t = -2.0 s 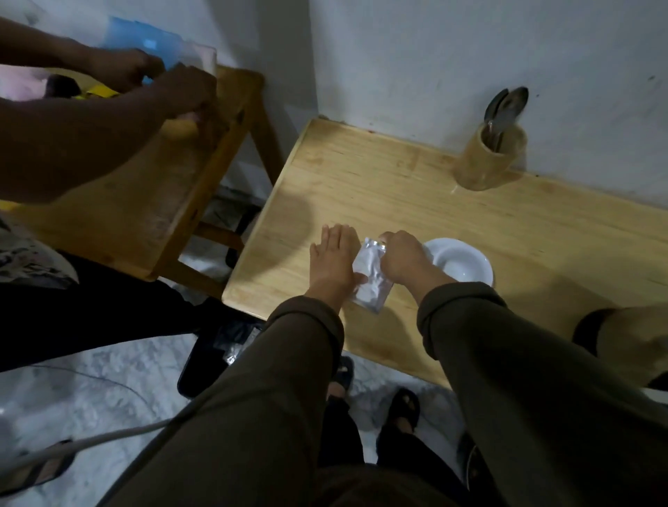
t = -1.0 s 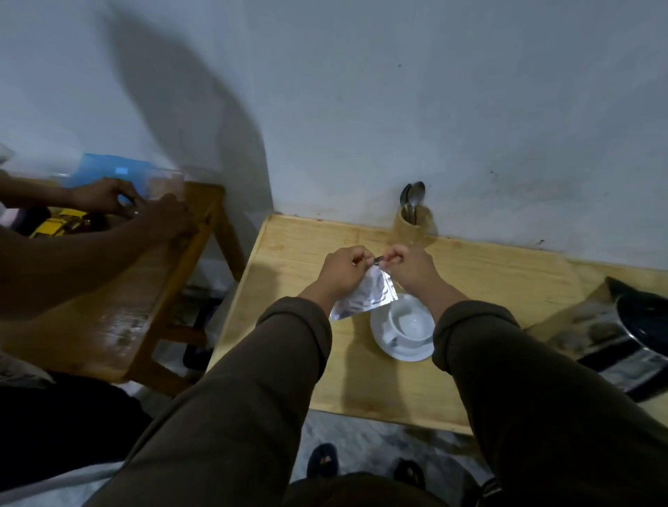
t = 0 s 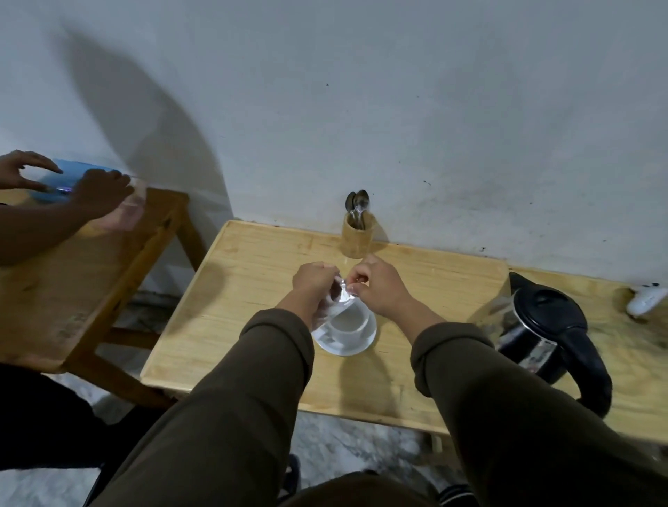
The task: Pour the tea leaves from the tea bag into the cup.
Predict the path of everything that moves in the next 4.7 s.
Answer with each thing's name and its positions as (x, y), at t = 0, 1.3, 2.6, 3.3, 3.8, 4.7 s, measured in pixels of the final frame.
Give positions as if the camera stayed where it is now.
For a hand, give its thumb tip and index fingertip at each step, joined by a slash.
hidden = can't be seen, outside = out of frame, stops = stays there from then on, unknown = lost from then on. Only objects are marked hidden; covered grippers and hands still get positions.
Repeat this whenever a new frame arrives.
silver foil tea packet: (335, 300) (342, 309) (348, 292) (342, 298) (345, 300) (290, 328)
left hand: (331, 276)/(341, 276) (335, 296)/(330, 297) (331, 257)/(331, 286) (333, 256)/(341, 287) (336, 275)/(330, 290) (277, 322)/(277, 325)
right hand: (349, 286)/(349, 285) (354, 311)/(353, 312) (356, 299)/(365, 304) (348, 304)/(357, 307) (353, 302)/(354, 304) (358, 322)/(364, 293)

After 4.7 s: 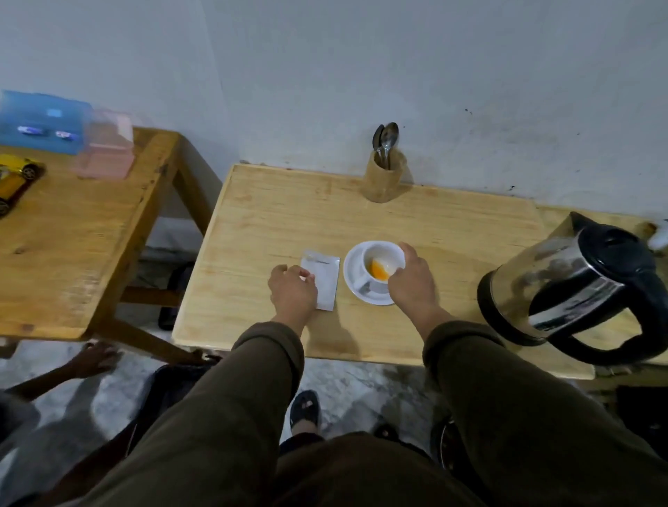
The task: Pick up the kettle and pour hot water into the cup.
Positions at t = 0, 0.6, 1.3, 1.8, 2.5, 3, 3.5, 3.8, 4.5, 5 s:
steel electric kettle with black handle: (574, 287) (574, 287) (566, 285) (553, 274) (501, 286) (499, 283) (504, 286) (505, 285) (511, 287) (526, 284)
left hand: (309, 276)/(307, 278) (354, 280)/(350, 280) (366, 288)/(353, 283) (362, 289)/(355, 281) (364, 284)/(356, 279) (362, 285)/(356, 278) (363, 285)/(358, 280) (362, 283)/(363, 281) (362, 281)/(356, 279) (365, 284)/(351, 279)
right hand: (401, 272)/(403, 241) (442, 294)/(448, 267) (615, 321)/(662, 300) (636, 293)/(631, 277) (549, 248)/(540, 233) (540, 234)/(532, 221) (537, 235)/(527, 221) (535, 235)/(528, 220) (539, 234)/(532, 220) (584, 257)/(578, 240)

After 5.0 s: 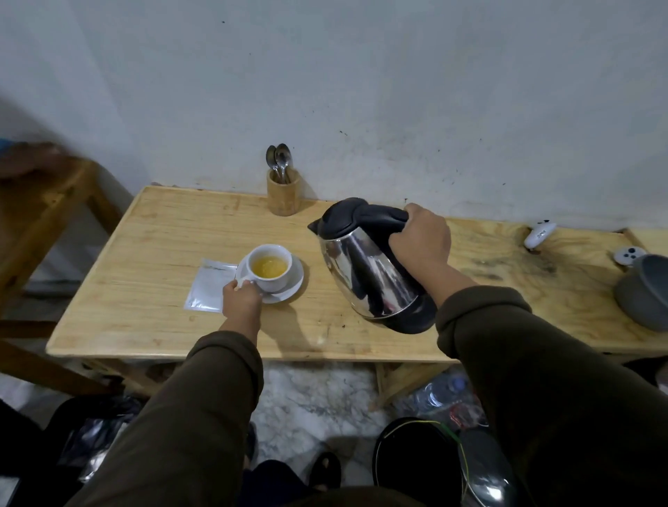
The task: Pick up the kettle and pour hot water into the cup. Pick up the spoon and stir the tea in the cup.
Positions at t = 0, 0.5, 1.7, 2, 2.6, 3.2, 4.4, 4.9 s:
steel electric kettle with black handle: (371, 263) (420, 262) (440, 271) stops
large metal spoon: (283, 170) (283, 170) (283, 170) (283, 170) (283, 170) (285, 168) (267, 200) (268, 237)
right hand: (404, 233)/(402, 221) (470, 272)/(472, 262) (421, 315)/(430, 325) (349, 276)/(358, 285) (294, 176)/(298, 179) (281, 171)/(291, 178) (265, 196)/(270, 190) (256, 235)/(264, 244)

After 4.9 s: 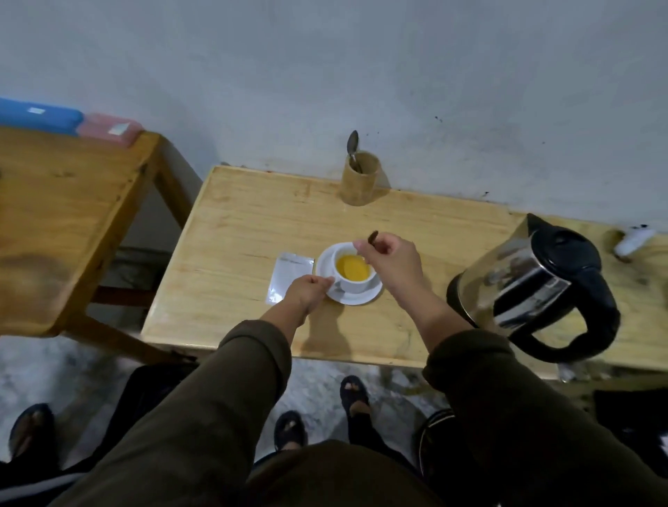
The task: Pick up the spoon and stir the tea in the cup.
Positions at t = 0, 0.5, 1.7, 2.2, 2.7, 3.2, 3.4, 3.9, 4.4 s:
large metal spoon: (368, 244) (375, 257) (362, 255) (360, 257) (360, 258) (359, 256) (367, 257) (367, 259) (361, 262)
right hand: (358, 242)/(361, 250) (380, 248)/(374, 252) (366, 246)/(362, 257) (363, 248)/(359, 257) (364, 249)/(358, 255) (364, 252)/(357, 256) (371, 247)/(367, 256) (371, 250)/(367, 259) (362, 261)/(356, 261)

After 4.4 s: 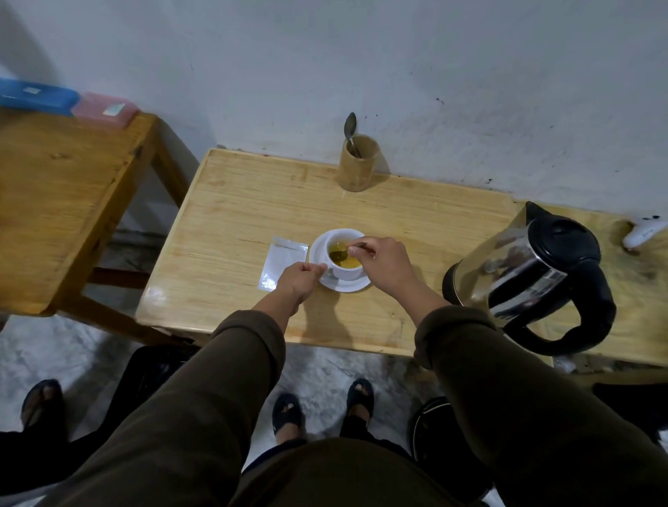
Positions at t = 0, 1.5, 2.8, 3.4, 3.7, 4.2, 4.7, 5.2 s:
large metal spoon: (353, 249) (358, 253) (362, 243) (351, 250) (364, 282) (366, 290) (391, 274) (389, 283)
right hand: (354, 248)/(348, 248) (366, 250)/(355, 254) (367, 234)/(362, 241) (348, 248)/(347, 251) (359, 283)/(355, 277) (371, 310)/(374, 298) (388, 301)/(390, 296) (391, 300)/(385, 297)

